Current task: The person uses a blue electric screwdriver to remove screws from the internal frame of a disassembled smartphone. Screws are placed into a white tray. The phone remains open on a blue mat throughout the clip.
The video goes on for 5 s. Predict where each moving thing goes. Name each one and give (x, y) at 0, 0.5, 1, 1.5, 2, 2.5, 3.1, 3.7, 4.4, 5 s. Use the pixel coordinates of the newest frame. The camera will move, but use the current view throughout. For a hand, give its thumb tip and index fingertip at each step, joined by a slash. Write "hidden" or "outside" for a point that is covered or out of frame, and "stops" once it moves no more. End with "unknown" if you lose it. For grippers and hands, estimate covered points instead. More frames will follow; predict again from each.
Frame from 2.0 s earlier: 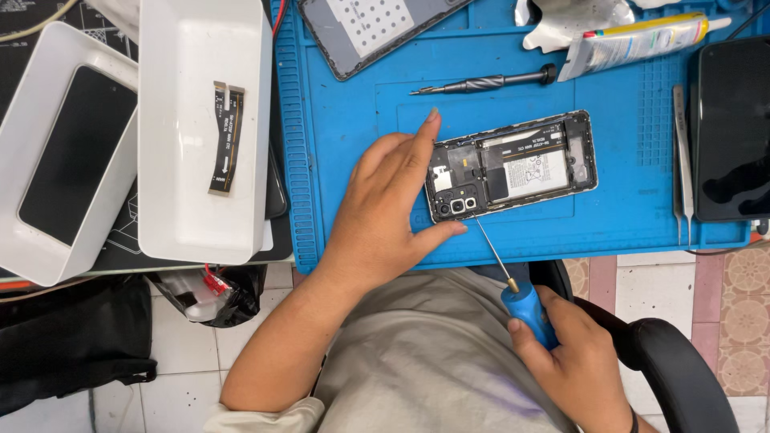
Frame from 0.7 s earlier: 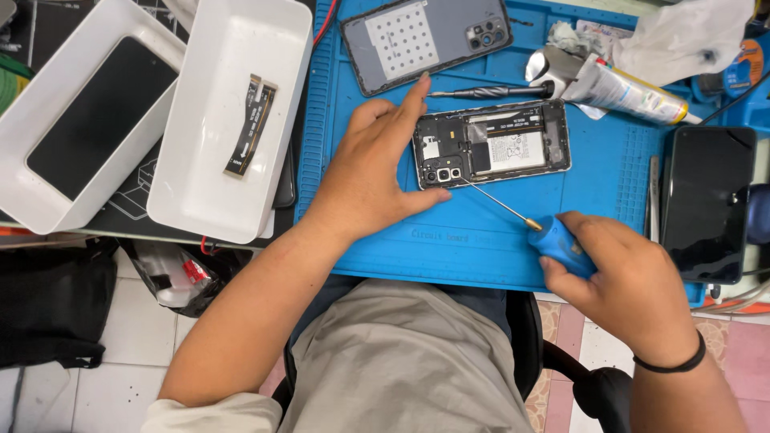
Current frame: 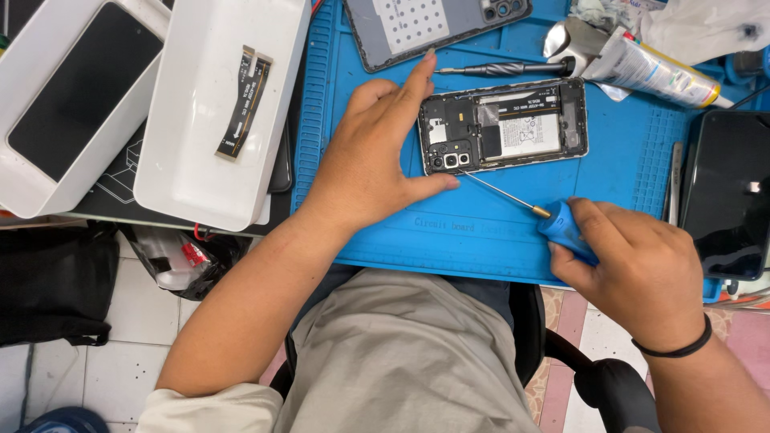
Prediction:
blue electric screwdriver: (568, 230) (564, 229) (582, 228) (609, 255) (604, 266) (594, 259) (586, 256) (586, 259) (575, 263) (563, 268)
opened smartphone with exposed internals: (502, 126) (501, 124) (492, 128) (450, 146) (456, 145) (449, 146) (449, 142) stops
left hand: (452, 192)/(430, 57) (449, 190)/(429, 56) (440, 190)/(430, 62) (415, 217)/(411, 129) (521, 275)/(556, 183) (521, 285)/(549, 176) (525, 285)/(550, 176) (528, 285)/(555, 170) (534, 277)/(553, 177) (534, 274)/(556, 180)
right hand: (557, 243)/(573, 201) (555, 247)/(569, 203) (564, 249)/(586, 204) (595, 270)/(616, 242) (589, 284)/(616, 243) (578, 278)/(603, 239) (574, 274)/(599, 234) (575, 278)/(602, 239) (559, 280)/(590, 243) (550, 282)/(579, 251)

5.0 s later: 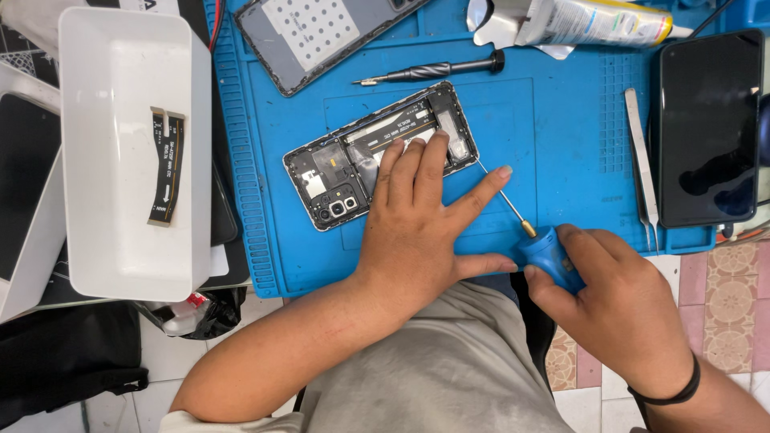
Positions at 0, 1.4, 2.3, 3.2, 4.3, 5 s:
blue electric screwdriver: (546, 255) (526, 255) (521, 246) (515, 242) stops
left hand: (510, 273)/(509, 171) (500, 270)/(514, 171) (497, 268)/(512, 176) stops
right hand: (534, 274)/(562, 232) (511, 268)/(540, 246) (505, 261)/(538, 250) (500, 258)/(532, 238) (498, 256)/(531, 242) (498, 256)/(530, 246)

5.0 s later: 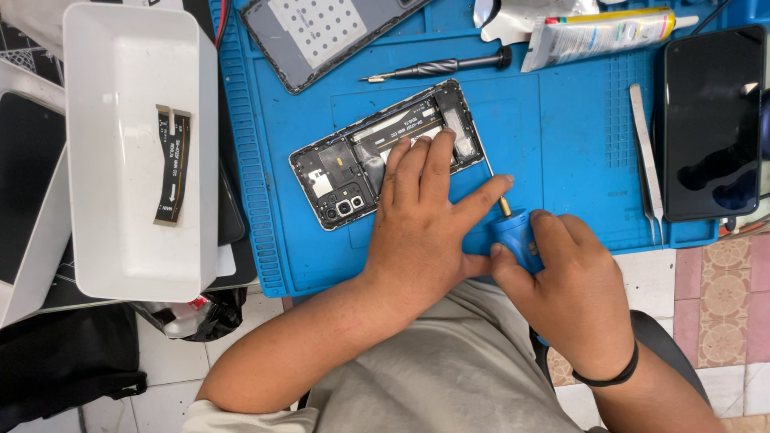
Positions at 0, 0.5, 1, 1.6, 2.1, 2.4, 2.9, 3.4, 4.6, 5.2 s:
blue electric screwdriver: (516, 237) (517, 236) (514, 233) (566, 226) (576, 212) (584, 202) (574, 197) (575, 200) stops
opened smartphone with exposed internals: (386, 154) (388, 155) (389, 154) (390, 155) (369, 169) (370, 147) (369, 151) (370, 156) (369, 159) (374, 174)
left hand: (496, 264)/(509, 180) (499, 265)/(513, 176) (497, 260)/(514, 177) (500, 243)/(499, 150) (404, 219)/(405, 133) (445, 212)/(431, 128) (465, 202)/(436, 109) (465, 196)/(435, 106) (458, 226)/(435, 103) (445, 225)/(441, 132)
right hand: (501, 251)/(532, 242) (501, 251)/(535, 247) (497, 248)/(533, 248) (553, 240)/(574, 203) (566, 235)/(578, 185) (579, 226)/(588, 174) (569, 221)/(586, 172) stops

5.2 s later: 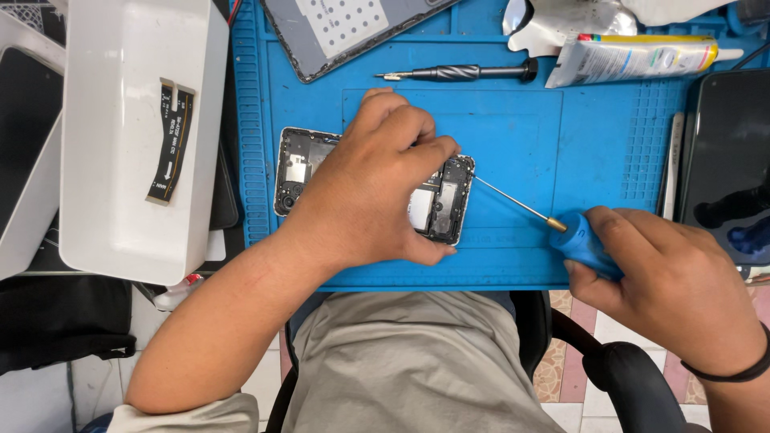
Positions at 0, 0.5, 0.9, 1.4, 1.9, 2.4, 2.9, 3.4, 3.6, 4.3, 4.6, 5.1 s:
blue electric screwdriver: (584, 242) (581, 242) (578, 242) (574, 250) (576, 251) (578, 252) (578, 255) (575, 254) (571, 255) stops
right hand: (573, 265)/(595, 215) (573, 266)/(593, 215) (570, 264)/(594, 217) (566, 275)/(585, 222) (567, 276)/(587, 225) (569, 275)/(589, 223) (569, 277)/(589, 227) (566, 274)/(589, 226) (565, 278)/(583, 229) (563, 282)/(582, 232) (564, 276)/(587, 226) (562, 279)/(580, 228)

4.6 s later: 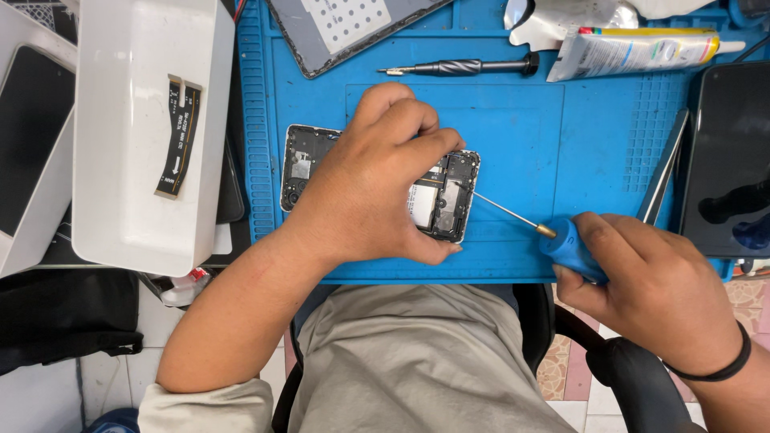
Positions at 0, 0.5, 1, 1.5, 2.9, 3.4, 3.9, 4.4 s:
blue electric screwdriver: (571, 248) (566, 250) (566, 252) (570, 251) (582, 235) (583, 298) (573, 325) (666, 261)
left hand: (445, 242)/(454, 148) (446, 243)/(455, 150) (444, 241)/(453, 148) (446, 243)/(454, 149) (486, 278)/(479, 184) (460, 295)/(459, 274) (410, 385)/(419, 357) (278, 296)/(267, 287)
right hand: (563, 271)/(585, 221) (561, 274)/(579, 224) (559, 278)/(579, 231) (566, 272)/(583, 223) (566, 256)/(598, 211) (574, 327)/(555, 273) (547, 363)/(547, 325) (630, 270)/(636, 247)

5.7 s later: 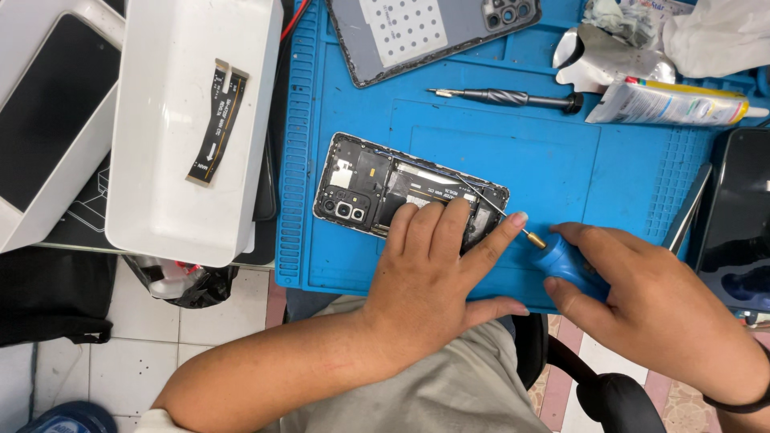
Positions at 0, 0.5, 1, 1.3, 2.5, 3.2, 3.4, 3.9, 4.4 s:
blue electric screwdriver: (563, 262) (546, 275) (531, 282) (523, 280) (590, 213) (567, 219) stops
opened smartphone with exposed internals: (410, 195) (412, 196) (418, 194) (423, 192) (426, 190) (423, 194) stops
left hand: (521, 316)/(522, 217) (516, 311)/(520, 220) (510, 307)/(515, 221) (501, 301)/(504, 220) (507, 305)/(501, 217) (527, 295)/(502, 205) stops
right hand: (548, 291)/(566, 236) (534, 301)/(547, 247) (512, 302)/(527, 251) (506, 300)/(519, 249) (575, 241)/(576, 173) (562, 245)/(567, 192) (564, 244)/(566, 187) (566, 246)/(559, 184) (560, 243)/(554, 181)

